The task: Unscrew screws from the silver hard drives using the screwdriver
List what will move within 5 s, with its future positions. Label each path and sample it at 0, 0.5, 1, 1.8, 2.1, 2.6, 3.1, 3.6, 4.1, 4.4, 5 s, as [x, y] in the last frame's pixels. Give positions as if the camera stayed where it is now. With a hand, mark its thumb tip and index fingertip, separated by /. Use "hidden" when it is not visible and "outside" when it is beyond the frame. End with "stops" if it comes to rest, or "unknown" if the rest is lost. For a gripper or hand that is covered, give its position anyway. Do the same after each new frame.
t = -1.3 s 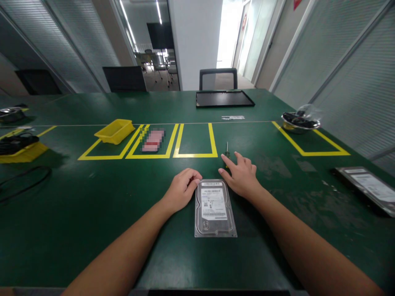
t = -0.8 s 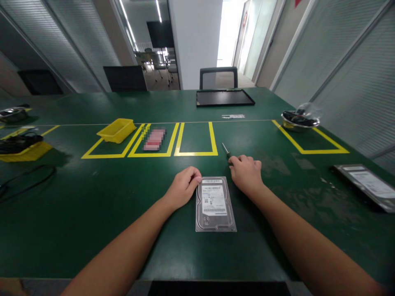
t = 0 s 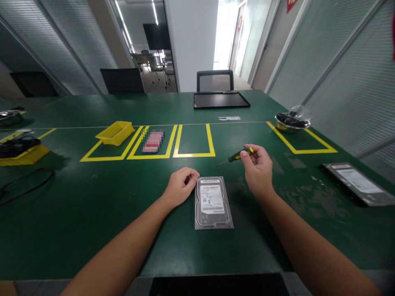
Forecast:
green and yellow screwdriver: [235, 157] [225, 147] [220, 141] [225, 139] [226, 139] [224, 141] [211, 147] [198, 153] [194, 153] stops
right hand: [242, 151]/[245, 147] [229, 137]/[228, 131] [224, 132]/[223, 127] [228, 130]/[227, 125] [231, 129]/[229, 124] [227, 131]/[226, 126] [213, 138]/[209, 133] [198, 143]/[194, 139] [198, 145]/[193, 142] stops

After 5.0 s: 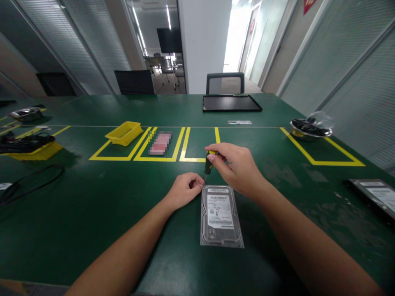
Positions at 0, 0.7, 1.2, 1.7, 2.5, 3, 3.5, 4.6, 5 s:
left hand: [200, 186]/[203, 187] [200, 186]/[204, 187] [200, 186]/[202, 187] [199, 183]/[202, 185] [199, 184]/[201, 187] [199, 184]/[201, 187] [204, 188]/[204, 190] [209, 191]/[205, 189] [209, 192]/[205, 190]
right hand: [211, 156]/[205, 151] [211, 157]/[203, 153] [205, 162]/[199, 156] [205, 163]/[198, 154] [209, 161]/[198, 156] [208, 159]/[198, 155] [204, 162]/[202, 158] [210, 161]/[200, 156] [208, 162]/[201, 157]

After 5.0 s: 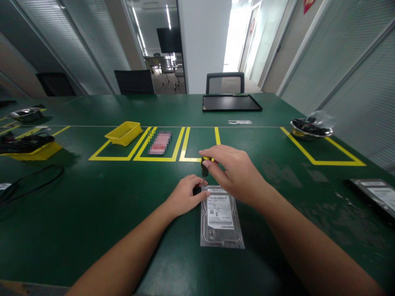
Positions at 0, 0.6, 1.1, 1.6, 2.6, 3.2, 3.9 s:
right hand: [207, 162]/[200, 157] [205, 164]/[202, 159] [205, 161]/[205, 160] [203, 163]/[208, 158] [203, 162]/[212, 163] [204, 164]/[211, 164] [200, 162]/[208, 167]

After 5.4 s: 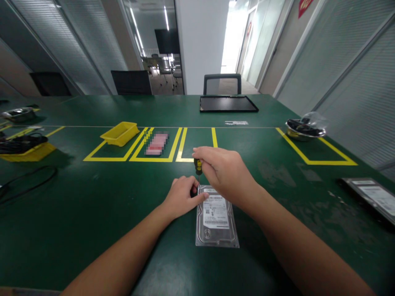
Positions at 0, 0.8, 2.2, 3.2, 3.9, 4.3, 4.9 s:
right hand: [205, 161]/[195, 162] [204, 160]/[194, 159] [201, 161]/[193, 157] [203, 160]/[196, 160] [204, 160]/[195, 156] stops

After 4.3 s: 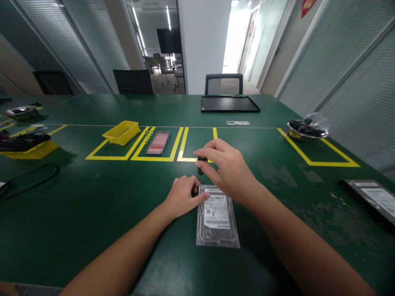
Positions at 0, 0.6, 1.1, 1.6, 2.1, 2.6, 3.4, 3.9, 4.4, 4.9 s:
right hand: [200, 161]/[195, 156] [204, 162]/[196, 153] [206, 162]/[195, 154] [202, 160]/[196, 156] [199, 163]/[198, 156] [202, 162]/[195, 157] [207, 159]/[193, 154] [201, 160]/[196, 156] [200, 163]/[202, 161] [200, 160]/[206, 159]

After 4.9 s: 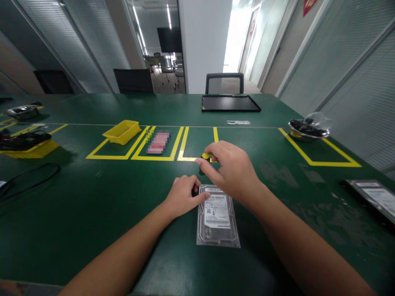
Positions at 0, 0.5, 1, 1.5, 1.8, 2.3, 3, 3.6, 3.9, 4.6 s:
right hand: [200, 160]/[206, 158] [210, 159]/[200, 155] [212, 158]/[202, 152] [206, 159]/[198, 155] [211, 159]/[197, 155] [207, 160]/[199, 157] [213, 162]/[197, 159] [213, 163]/[198, 161] [207, 164]/[197, 161] [201, 166]/[206, 162]

